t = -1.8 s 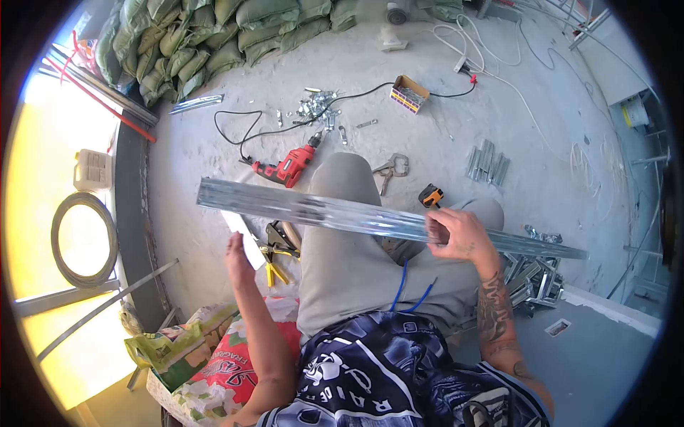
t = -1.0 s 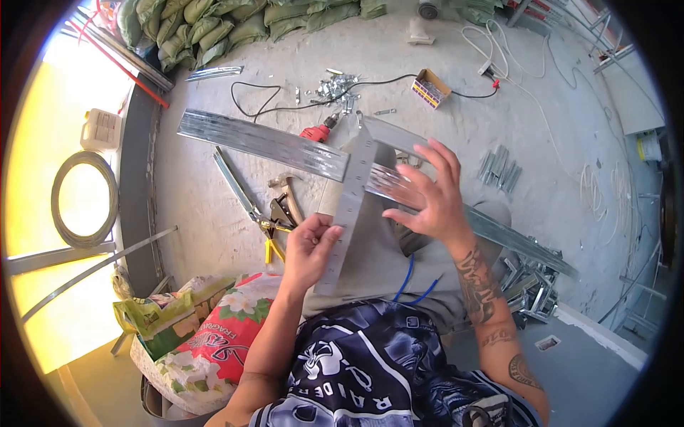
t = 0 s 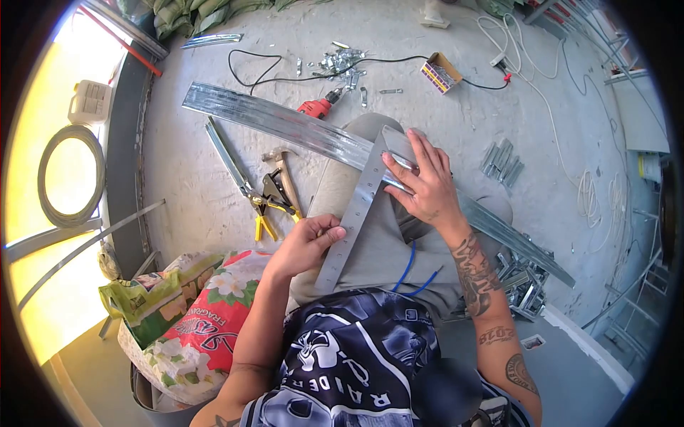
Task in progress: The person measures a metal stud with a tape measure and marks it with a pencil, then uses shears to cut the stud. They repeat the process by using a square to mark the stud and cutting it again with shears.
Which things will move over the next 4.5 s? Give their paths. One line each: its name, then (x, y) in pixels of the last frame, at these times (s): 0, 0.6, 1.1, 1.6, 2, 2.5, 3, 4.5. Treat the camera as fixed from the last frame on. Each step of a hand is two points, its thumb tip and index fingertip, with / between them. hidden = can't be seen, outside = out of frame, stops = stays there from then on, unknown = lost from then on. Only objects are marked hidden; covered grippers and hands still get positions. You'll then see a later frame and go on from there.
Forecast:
long metal stud: (385, 163) (394, 167) (399, 168) (398, 168) (398, 167) (397, 167) (372, 162) (345, 146)
steel try square: (361, 197) (358, 197) (356, 195) (358, 194) (359, 194) (358, 196) (335, 164) (292, 184)
short yellow pencil: hidden hidden (351, 150) (366, 146) (353, 155) (336, 168) (319, 181) hidden
left hand: (345, 230)/(344, 239) (345, 228)/(342, 237) (346, 156)/(347, 149) (363, 154)/(360, 144) (356, 172)/(347, 174) (344, 204)/(339, 202) (315, 187)/(315, 184) (287, 206)/(259, 225)

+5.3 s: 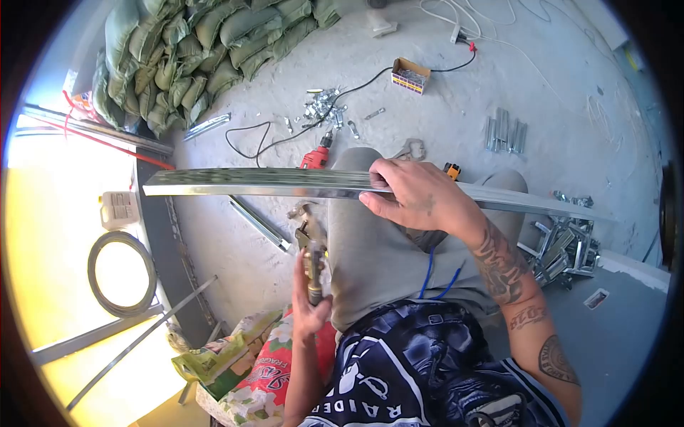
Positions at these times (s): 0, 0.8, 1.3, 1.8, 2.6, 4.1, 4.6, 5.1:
long metal stud: (385, 186) (380, 189) (376, 188) (372, 189) (372, 194) (387, 196) (368, 234) (386, 209)
yellow-handled shears: (313, 267) (342, 264) (340, 263) (339, 263) (337, 267) (283, 277) (370, 161) (222, 210)
left hand: (326, 300)/(308, 258) (352, 314)/(333, 261) (353, 317)/(329, 258) (349, 316)/(331, 264) (346, 322)/(330, 270) (273, 281)/(239, 267) (265, 169)/(248, 103) (139, 181)/(163, 77)
right hand: (364, 200)/(389, 184) (368, 209)/(395, 187) (364, 210)/(390, 186) (360, 211)/(388, 188) (361, 214)/(391, 195) (357, 215)/(366, 180) (357, 198)/(374, 98) (351, 226)/(355, 154)

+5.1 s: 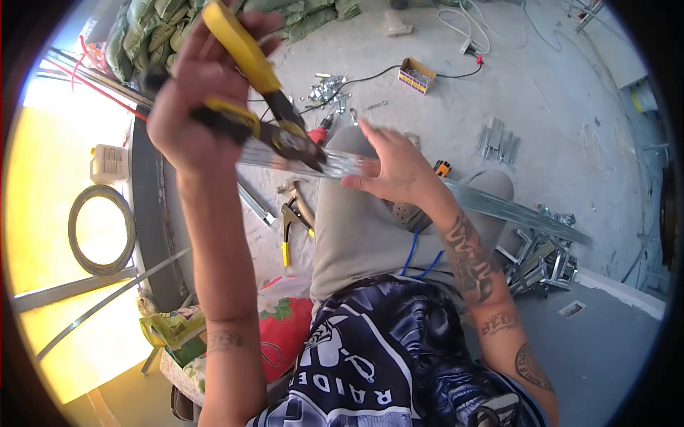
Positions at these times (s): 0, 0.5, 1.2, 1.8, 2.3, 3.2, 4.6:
long metal stud: (385, 173) (370, 195) (369, 202) (366, 199) (366, 200) (370, 201) (399, 175)
yellow-handled shears: (256, 112) (340, 104) (344, 121) (344, 132) (343, 134) (344, 139) (222, 155)
left hand: (195, 61)/(228, 2) (360, 24)/(361, 41) (371, 47)/(364, 67) (369, 64)/(359, 82) (367, 66)/(358, 82) (372, 69)/(362, 83) (176, 185)/(110, 110)
right hand: (349, 186)/(363, 120) (348, 204)/(353, 187) (346, 210)/(352, 195) (344, 209)/(353, 195) (344, 210)/(352, 195) (346, 209)/(354, 192) (385, 179)/(396, 159)

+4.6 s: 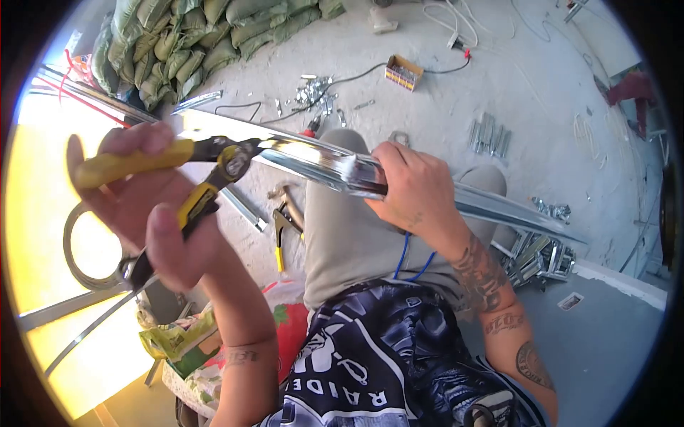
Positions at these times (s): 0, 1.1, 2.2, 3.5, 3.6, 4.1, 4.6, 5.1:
long metal stud: (385, 179) (499, 189) (406, 159) (415, 184) (414, 185) (404, 198) (399, 208) (406, 215)
yellow-handled shears: (198, 176) (338, 226) (347, 248) (375, 257) (373, 256) (370, 252) (361, 246) (360, 238)
left hand: (153, 213)/(86, 139) (298, 230)/(296, 211) (310, 299)/(323, 246) (321, 293)/(323, 289) (321, 292)/(324, 284) (319, 288)/(325, 273) (319, 277)/(322, 260) (323, 274)/(317, 268)
right hand: (371, 184)/(381, 163) (371, 170)/(336, 117) (391, 188)/(345, 123) (387, 207)/(343, 144) (384, 203)/(341, 140) (377, 217)/(332, 148) (374, 227)/(330, 162) (363, 235)/(329, 184)

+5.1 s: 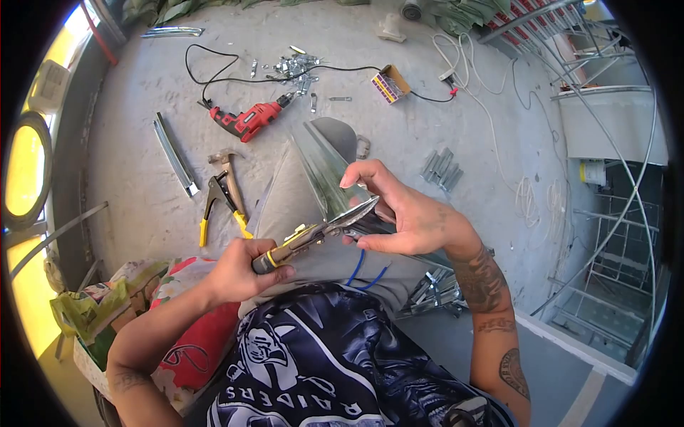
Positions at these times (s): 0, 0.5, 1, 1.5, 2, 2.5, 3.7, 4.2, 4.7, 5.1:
long metal stud: (390, 233) (348, 253) (368, 253) (394, 207) (388, 203) stops
short metal stud piece: hidden (279, 182) (197, 161) (185, 133) stops
steel try square: (263, 197) (263, 197) (263, 197) (263, 197) (263, 197) hidden (259, 139) (255, 171) stops
yellow-handled shears: (310, 236) (248, 162) (170, 154) (188, 187) (203, 220) (208, 226) stops
orange and black tape measure: hidden (384, 181) (384, 181) (384, 181) (384, 181) (384, 181) (402, 146) (451, 210) (421, 246) (364, 263)
short yellow pencil: hidden hidden hidden hidden hidden hidden (267, 190) (249, 179) (225, 165) (234, 157)
left hand: (287, 275)/(277, 266) (266, 175)/(272, 181) (197, 169)/(190, 173) (198, 195)/(192, 205) (226, 206)/(210, 204) (261, 198)/(259, 194) (255, 171)/(253, 168) (269, 188)/(268, 189) (220, 160)/(219, 156) (344, 269)/(341, 248)
right hand: (361, 248)/(342, 184) (305, 262)/(293, 222) (356, 269)/(341, 231) (322, 193)/(329, 160) (373, 227)/(385, 209) (417, 203)/(423, 214) (403, 148)/(396, 135) (461, 231)/(454, 180) (449, 250)/(409, 218) (367, 276)/(357, 251)

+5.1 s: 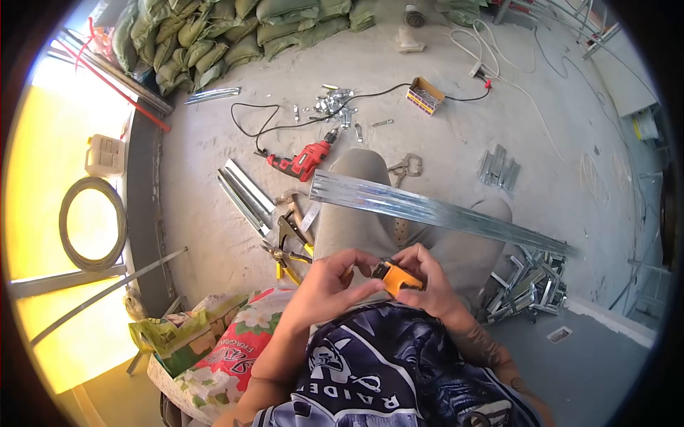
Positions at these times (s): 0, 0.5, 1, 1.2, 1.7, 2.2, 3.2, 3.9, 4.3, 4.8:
long metal stud: (440, 215) (440, 215) (440, 215) (443, 215) (409, 217) (423, 217) (409, 214) (416, 217) stops
orange and black tape measure: (400, 278) (485, 233) (511, 233) (504, 230) (471, 229) (468, 226) stops
short yellow pencil: (287, 199) (292, 187) (302, 169) hidden hidden hidden (362, 202) (379, 210) (386, 209) (385, 213)
left hand: (375, 285)/(373, 266) (313, 190)/(308, 189) (318, 173)/(303, 164) (393, 228)/(397, 190) (311, 208)/(316, 188) (302, 193)/(299, 159) (372, 203)/(371, 200) (383, 208)/(385, 204) (393, 209)/(391, 205) (391, 214)/(388, 211)
right hand: (398, 289)/(394, 268) (471, 242)/(483, 218) (500, 223)/(503, 221) (497, 221)/(500, 219) (465, 224)/(470, 219) (467, 218)/(465, 216) (469, 215)/(468, 212) (466, 216)/(468, 217) (466, 219)/(470, 224) (466, 226)/(469, 225)

